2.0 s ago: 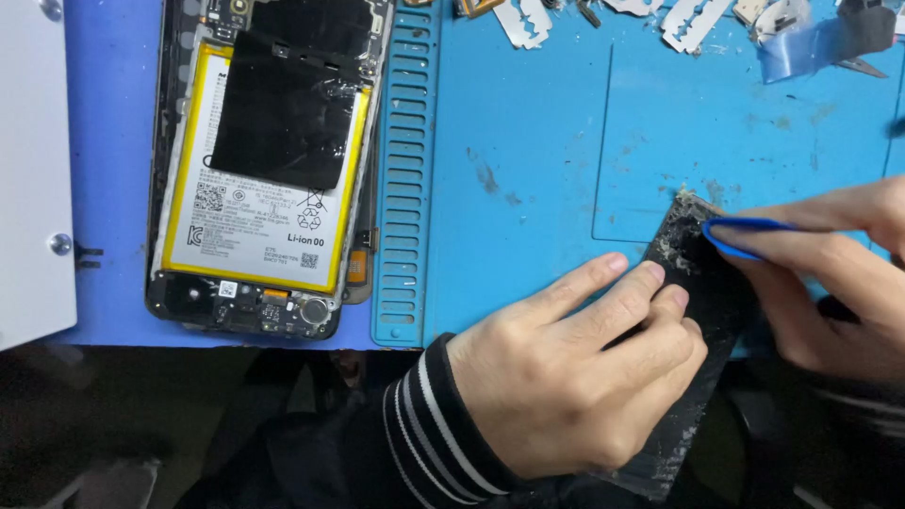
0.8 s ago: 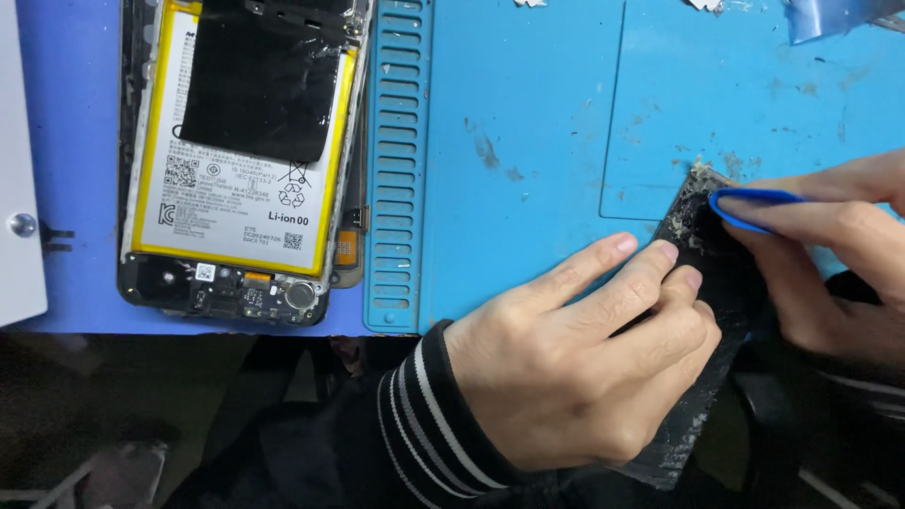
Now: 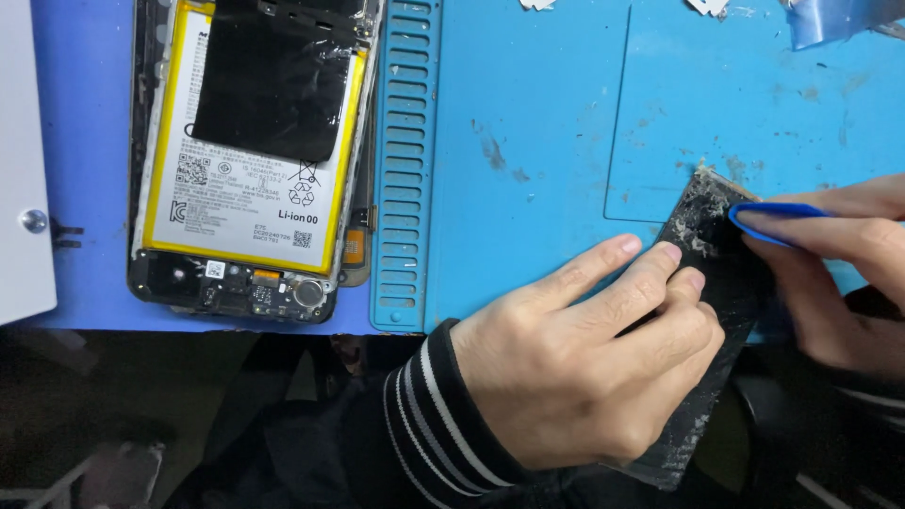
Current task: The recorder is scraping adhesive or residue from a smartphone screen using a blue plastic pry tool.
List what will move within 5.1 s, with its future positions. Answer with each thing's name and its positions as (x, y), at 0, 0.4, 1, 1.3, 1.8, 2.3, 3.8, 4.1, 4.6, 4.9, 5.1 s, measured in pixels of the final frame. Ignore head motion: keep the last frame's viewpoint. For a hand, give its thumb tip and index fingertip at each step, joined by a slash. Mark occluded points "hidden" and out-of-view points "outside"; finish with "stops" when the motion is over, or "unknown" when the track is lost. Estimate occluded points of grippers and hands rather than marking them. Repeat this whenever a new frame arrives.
blue plastic pry tool: (765, 219) (742, 214) (760, 232) (757, 227) (755, 225) (758, 227) (748, 217) (734, 214) (730, 220) (743, 232) (727, 219)
right hand: (746, 246)/(758, 227) (738, 231)/(737, 216) (744, 252)/(754, 242) (738, 243)/(753, 234) (733, 243)/(746, 230) (742, 251)/(743, 230) (733, 230)/(739, 219) (730, 234)/(724, 214) (730, 240)/(718, 220) (733, 245)/(726, 226) (725, 244)/(714, 221)

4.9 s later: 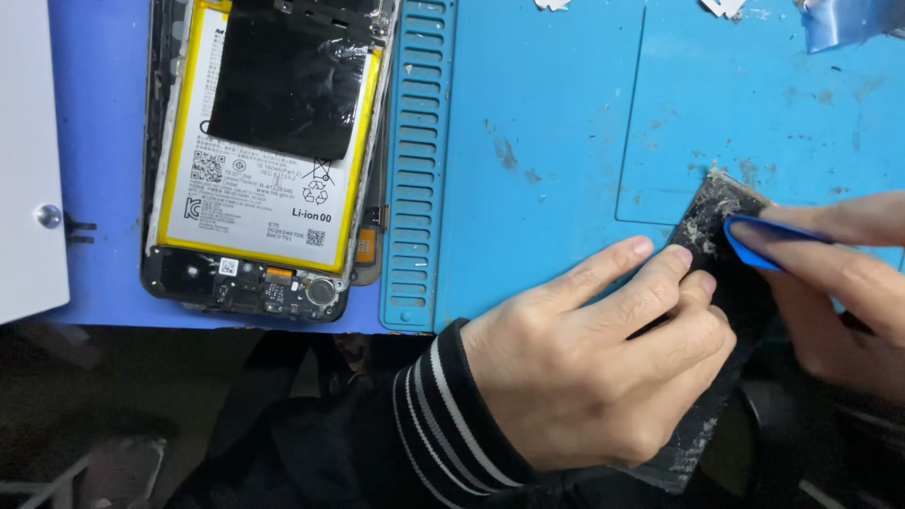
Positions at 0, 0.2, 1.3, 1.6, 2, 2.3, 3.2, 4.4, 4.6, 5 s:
blue plastic pry tool: (759, 238) (744, 224) (765, 238) (754, 222) (758, 228) (757, 222) (774, 252) (769, 262) (770, 262) (753, 243)
black smartphone screen panel: (706, 334) (706, 334) (709, 333) (707, 336) (704, 335) (706, 334) (748, 362) stops
left hand: (707, 321)/(712, 311) (704, 327)/(709, 312) (708, 313)/(709, 312) (706, 315)/(711, 310) (702, 317)/(706, 313) (703, 317)/(709, 313) (762, 351)/(760, 339) (748, 340)/(754, 345) (747, 340)/(753, 347) (747, 355)/(752, 350)
right hand: (749, 250)/(743, 232) (740, 249)/(730, 226) (749, 260)/(751, 240) (743, 240)/(746, 222) (746, 243)/(748, 225) (742, 239)/(748, 221) (767, 274)/(762, 253) (755, 270)/(761, 258) (752, 272)/(755, 252) (748, 252)/(745, 243)

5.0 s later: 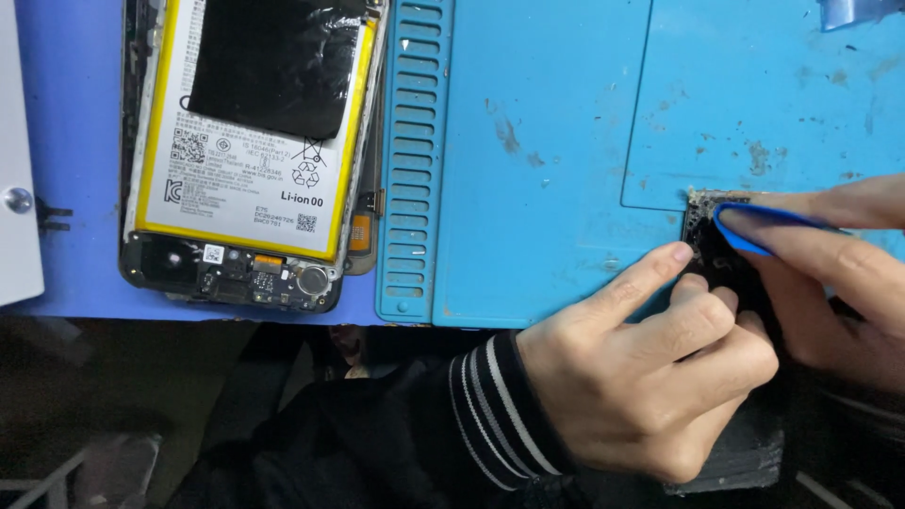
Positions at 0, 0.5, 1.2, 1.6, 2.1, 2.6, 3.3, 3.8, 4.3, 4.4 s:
blue plastic pry tool: (748, 223) (745, 223) (746, 226) (761, 236) (764, 235) (765, 229) (770, 231) (761, 226) (767, 229) (759, 220)
left hand: (738, 338)/(743, 333) (735, 334)/(738, 334) (734, 323)/(742, 324) (731, 306)/(737, 325) (733, 308)/(740, 324) (732, 304)/(738, 323) (736, 317)/(747, 324) (733, 303)/(739, 321) (739, 309)/(741, 327) (735, 321)/(745, 328)
right hand: (743, 233)/(740, 224) (737, 234)/(732, 221) (740, 236)/(741, 224) (747, 251)/(751, 235) (753, 251)/(756, 237) (747, 245)/(755, 233) (755, 253)/(757, 233) (754, 238)/(755, 223) (756, 245)/(757, 230) (752, 231)/(750, 222)

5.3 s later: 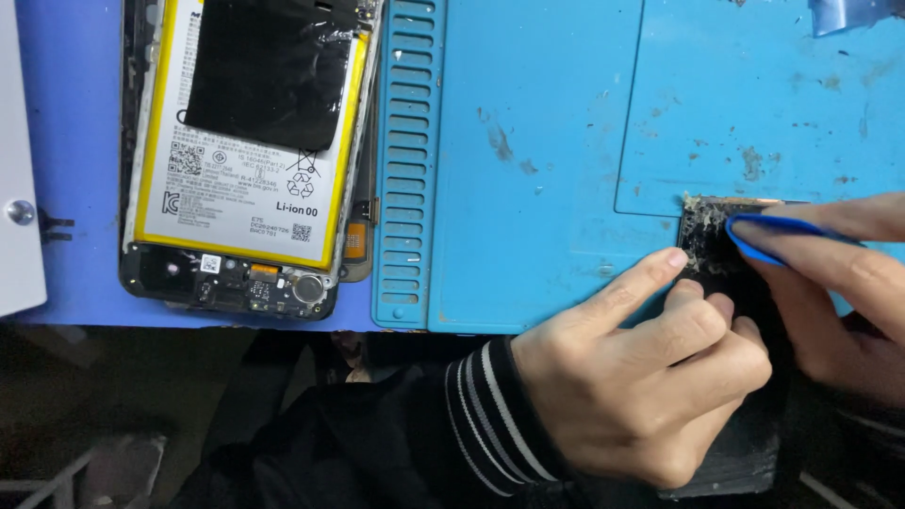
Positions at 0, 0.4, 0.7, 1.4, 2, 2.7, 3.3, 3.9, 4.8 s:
left hand: (732, 308)/(737, 331) (732, 330)/(739, 335) (731, 328)/(738, 333) (735, 333)/(741, 340) (739, 334)/(738, 346) (732, 340)/(734, 348) (737, 339)/(737, 351) (730, 341)/(732, 344) (734, 329)/(734, 341)
right hand: (753, 243)/(754, 236) (749, 236)/(747, 222) (749, 243)/(748, 228) (754, 239)/(746, 225) (754, 261)/(753, 248) (745, 247)/(741, 232) (747, 244)/(745, 233) (749, 237)/(738, 227) (744, 244)/(752, 231)

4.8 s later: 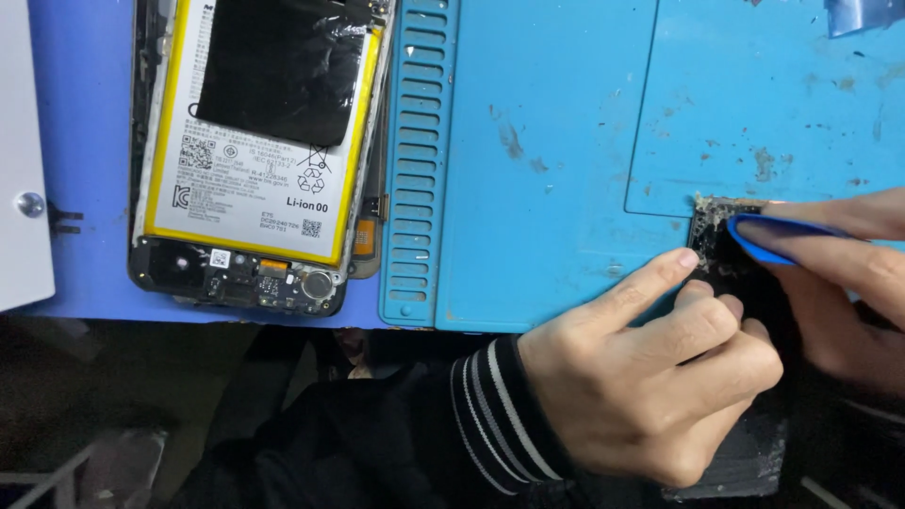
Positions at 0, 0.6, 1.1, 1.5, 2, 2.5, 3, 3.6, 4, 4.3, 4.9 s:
blue plastic pry tool: (764, 233) (754, 226) (762, 226) (762, 225) (757, 225) (753, 217) (753, 224) (764, 233) (744, 224) (765, 231) (746, 225)
right hand: (753, 246)/(762, 233) (753, 237)/(747, 231) (759, 240)/(753, 230) (764, 240)/(758, 226) (750, 242)/(750, 227) (750, 229)/(750, 220) (742, 236)/(745, 227) (755, 247)/(758, 233) (743, 249)/(746, 231) (757, 240)/(761, 232) (739, 242)/(744, 225)

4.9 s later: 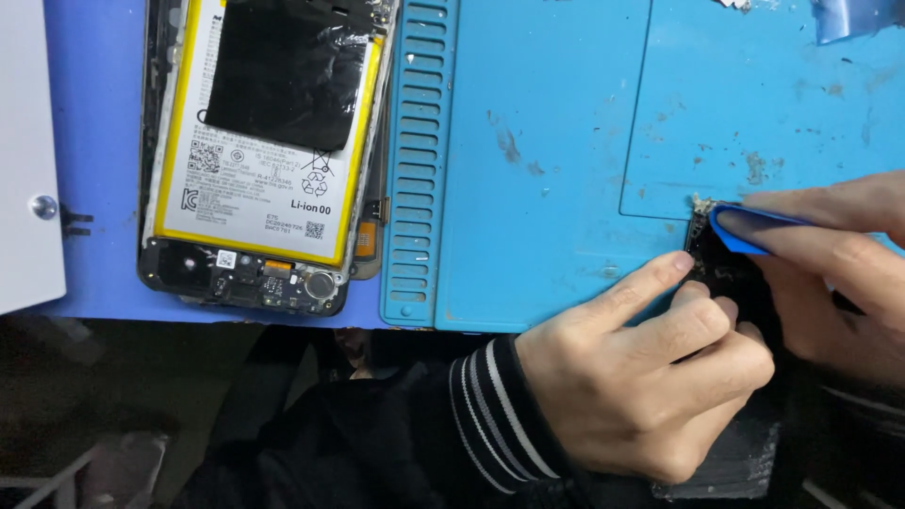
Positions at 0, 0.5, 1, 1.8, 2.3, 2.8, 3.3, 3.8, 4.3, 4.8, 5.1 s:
blue plastic pry tool: (744, 225) (740, 223) (739, 226) (737, 226) (744, 225) (750, 227) (754, 230) (761, 224) (764, 229) (756, 227) (736, 217)
left hand: (740, 341)/(742, 345) (735, 336)/(743, 337) (741, 331)/(742, 339) (740, 341)/(742, 344) (743, 341)/(741, 357) (743, 341)/(737, 356) (746, 337)/(740, 352) (743, 333)/(738, 358) (740, 323)/(737, 343) (740, 335)/(738, 351) (738, 341)/(740, 359)

